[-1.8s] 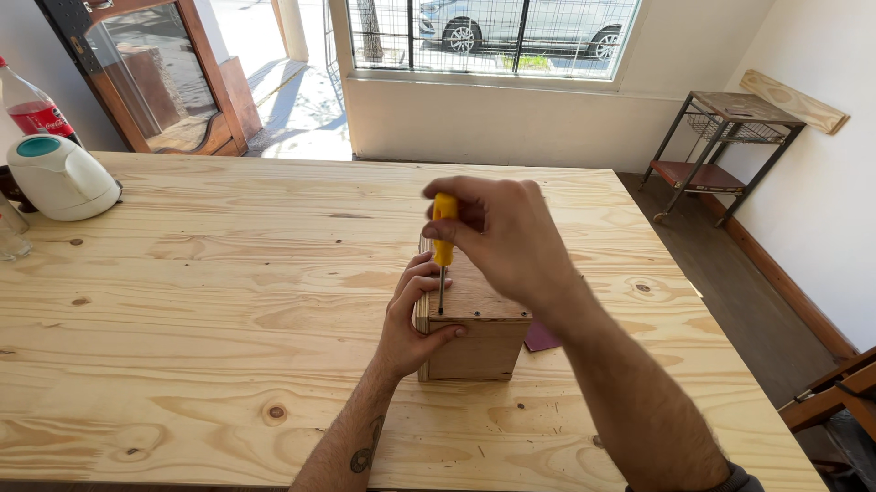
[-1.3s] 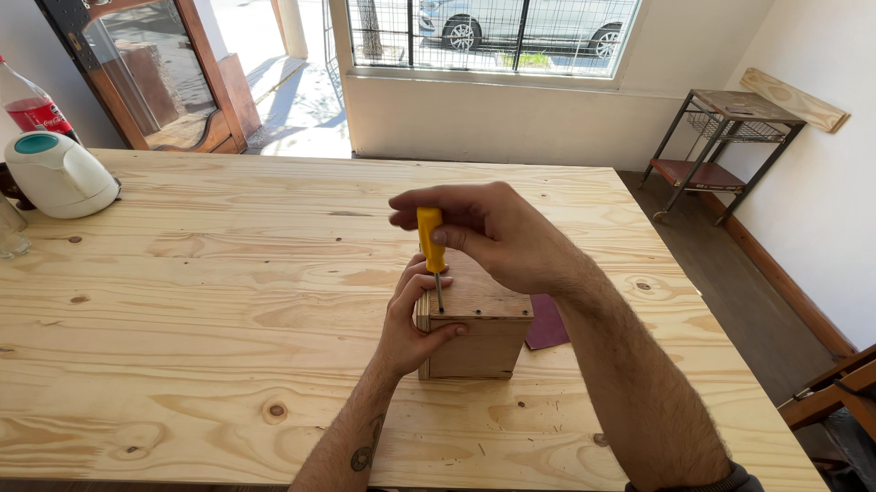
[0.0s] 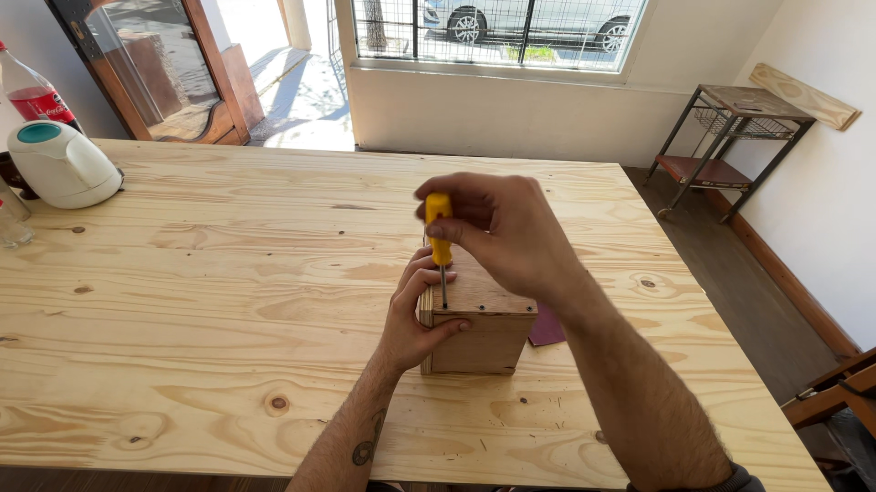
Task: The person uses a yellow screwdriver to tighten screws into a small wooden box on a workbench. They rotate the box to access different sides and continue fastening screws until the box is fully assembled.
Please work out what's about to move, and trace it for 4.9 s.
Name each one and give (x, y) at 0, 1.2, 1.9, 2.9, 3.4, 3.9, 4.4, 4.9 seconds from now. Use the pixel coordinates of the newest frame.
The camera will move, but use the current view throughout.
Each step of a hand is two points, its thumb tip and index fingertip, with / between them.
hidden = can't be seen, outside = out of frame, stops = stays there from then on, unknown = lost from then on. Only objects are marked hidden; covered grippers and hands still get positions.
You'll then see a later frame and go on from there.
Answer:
right hand: (431, 228)/(417, 188) (451, 220)/(398, 205) (423, 229)/(400, 202) (420, 227)/(410, 201) (434, 221)/(430, 198) (423, 197)/(414, 204) (417, 196)/(380, 205) (446, 156)/(433, 208)

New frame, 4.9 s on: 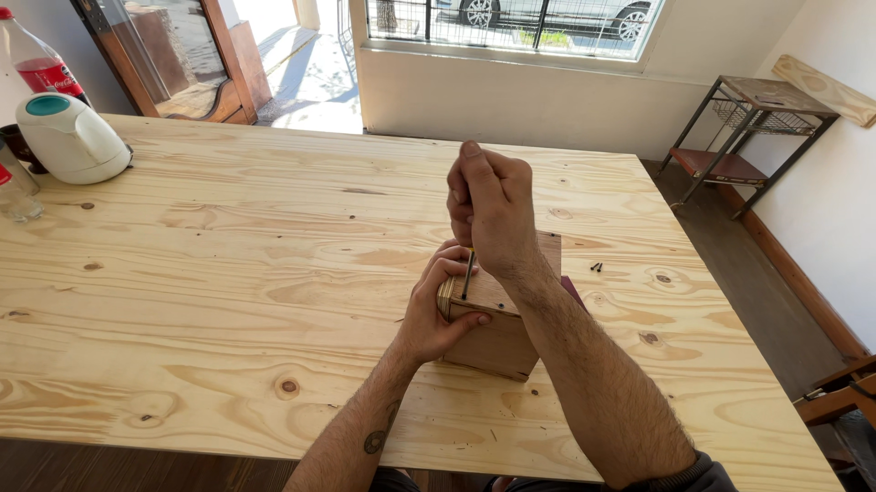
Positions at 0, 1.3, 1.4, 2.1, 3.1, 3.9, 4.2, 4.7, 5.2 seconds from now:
yellow screwdriver: (474, 235) (613, 269) (605, 267) (614, 262) (612, 260) (612, 259) (641, 269) (600, 275) (603, 272)
small wooden box: (495, 305) (517, 295) (519, 294) (498, 288) (487, 313) (482, 308) (462, 315) (440, 290) (466, 275)
left hand: (493, 316)/(474, 273) (495, 308)/(486, 275) (495, 312)/(487, 277) (580, 345)/(562, 303) (430, 284)/(426, 311) (503, 330)/(471, 346) (410, 269)/(406, 285) (416, 217)/(399, 228) (500, 315)/(476, 277)
right hand: (472, 140)/(456, 195) (645, 275)/(635, 290) (641, 271)/(621, 274) (602, 274)/(592, 268) (600, 272)/(591, 268) (600, 270)/(593, 266) (618, 279)/(620, 271) (602, 281)/(607, 259) (610, 280)/(603, 266)

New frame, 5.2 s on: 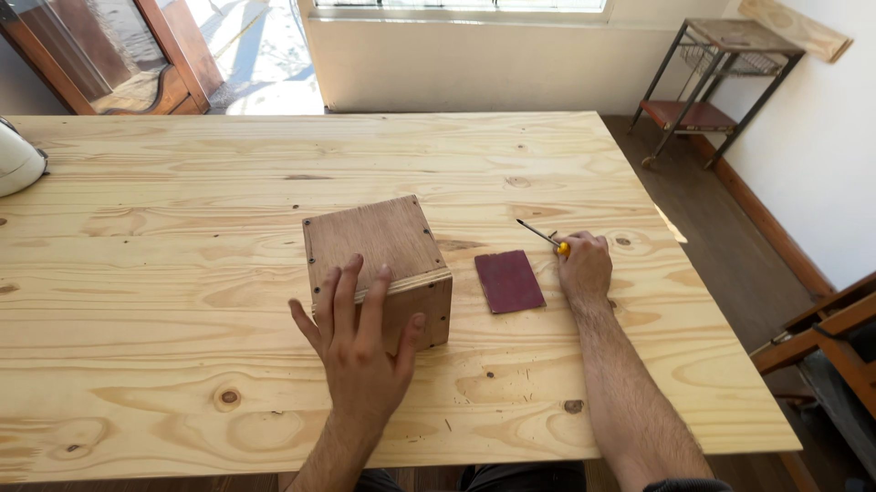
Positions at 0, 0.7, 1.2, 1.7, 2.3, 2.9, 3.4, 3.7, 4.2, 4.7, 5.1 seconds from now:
yellow screwdriver: (556, 243) (585, 232) (529, 246) (467, 282) (513, 270) (455, 322) (465, 308) (465, 322) (424, 310) stops
small wooden box: (378, 273) (380, 286) (374, 284) (373, 287) (371, 283) (398, 268) (399, 262) (391, 264) (396, 265) stops
small black screw: hidden hidden (484, 247) (424, 292) (342, 271) stops
left hand: (419, 314)/(389, 273) (320, 232)/(341, 259) (323, 264)/(359, 238) (322, 267)/(354, 247) (317, 250)/(302, 185) (340, 278)/(380, 248) (408, 288)/(367, 250) (382, 287)/(358, 243) (372, 287)/(345, 239) (371, 284)/(351, 238) (370, 287)/(352, 238)
right hand: (563, 251)/(555, 237) (575, 227)/(578, 227) (497, 236)/(491, 241) (428, 281)/(429, 278) (489, 261)/(474, 262) (431, 333)/(409, 320) (440, 303)/(431, 324) (434, 295)/(436, 264) (408, 292)/(397, 263) (412, 290)/(393, 266) (414, 287)/(392, 264)

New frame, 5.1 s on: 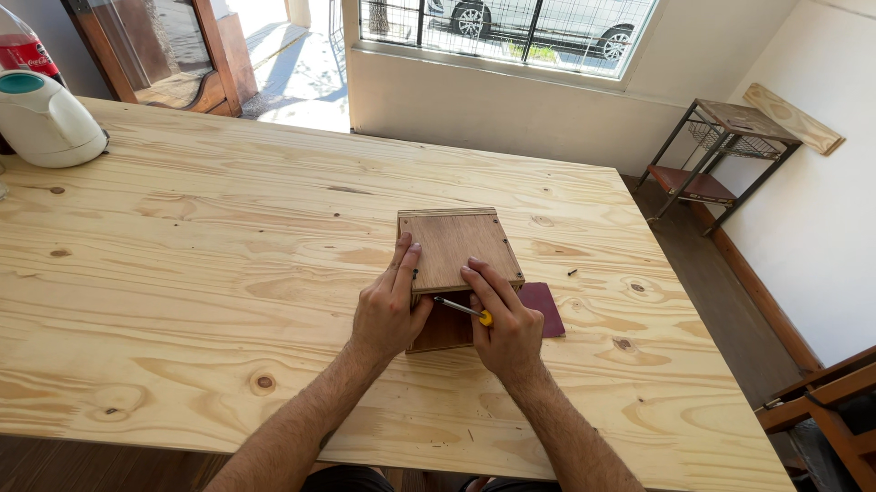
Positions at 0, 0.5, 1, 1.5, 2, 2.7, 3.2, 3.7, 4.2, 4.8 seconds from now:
yellow screwdriver: (479, 314) (478, 319) (479, 317) (472, 317) (501, 291) (455, 182) (436, 196) (436, 210) (448, 214) (451, 220)
small wooden box: (458, 276) (461, 276) (459, 277) (463, 272) (458, 273) (465, 277) (461, 279) (472, 292) (489, 304) (487, 306)
small black screw: (415, 273) (415, 273) (415, 273) (415, 273) (415, 273) (415, 273) (415, 273) (425, 278) (440, 285) (439, 287)
left hand: (423, 293)/(418, 246) (430, 282)/(398, 231) (430, 286)/(404, 242) (432, 273)/(400, 230) (426, 282)/(408, 249) (426, 281)/(409, 246) (426, 282)/(410, 249) (440, 297)/(421, 260) (451, 304)/(433, 267) (439, 311)/(429, 268)
right hand: (473, 295)/(458, 272) (472, 301)/(461, 275) (477, 298)/(460, 277) (470, 302)/(456, 271) (506, 323)/(500, 277) (455, 161)/(472, 104) (430, 179)/(440, 128) (447, 184)/(432, 134) (450, 179)/(438, 133) (440, 178)/(432, 141)

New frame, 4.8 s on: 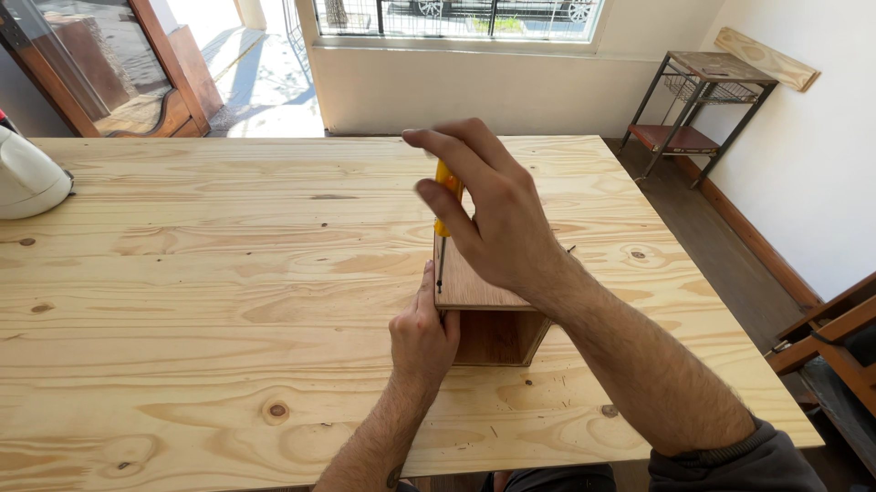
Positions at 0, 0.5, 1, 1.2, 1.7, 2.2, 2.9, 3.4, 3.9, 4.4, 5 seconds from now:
left hand: (442, 307)/(425, 265) (445, 303)/(426, 264) (450, 300)/(428, 263) (450, 300)/(428, 262) (450, 301)/(428, 263) (448, 303)/(427, 264) (449, 304)/(428, 263) (449, 301)/(427, 263) (449, 301)/(427, 263) (413, 220)/(400, 166) (448, 142)/(443, 197)
right hand: (425, 178)/(411, 139) (452, 167)/(409, 119) (406, 190)/(407, 141) (453, 175)/(406, 135) (451, 166)/(407, 145) (417, 194)/(422, 143) (455, 173)/(411, 130) (430, 191)/(406, 128) (420, 191)/(427, 162) (429, 221)/(438, 179) (460, 334)/(479, 245)

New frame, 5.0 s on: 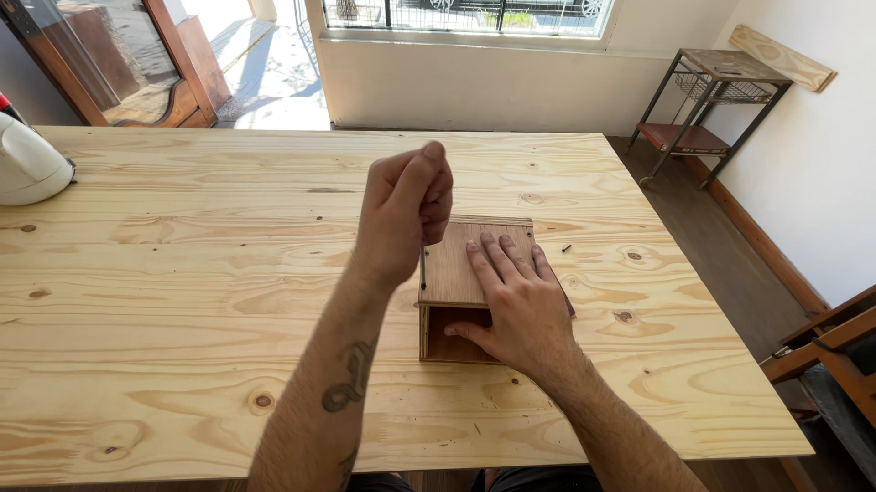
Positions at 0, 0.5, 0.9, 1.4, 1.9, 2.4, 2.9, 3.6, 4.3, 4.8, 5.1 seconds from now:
yellow screwdriver: (426, 225) (419, 220) (437, 223) (431, 227) (408, 230) (430, 219) (437, 221) (430, 219) (425, 231) (424, 234) hidden
left hand: (435, 143)/(430, 198) (407, 110)/(415, 171) (459, 120)/(460, 170) (434, 120)/(439, 178) (387, 131)/(390, 195) (445, 140)/(457, 182) (452, 133)/(464, 185) (430, 130)/(454, 171) (430, 144)/(421, 210) (421, 150)/(415, 215) (426, 143)/(444, 200)
right hand: (451, 334)/(472, 246) (460, 323)/(470, 247) (462, 319)/(469, 246) (463, 318)/(469, 245) (465, 316)/(469, 245) (463, 315)/(468, 245) (464, 314)/(469, 244) (466, 313)/(470, 243) (478, 301)/(469, 244) stops

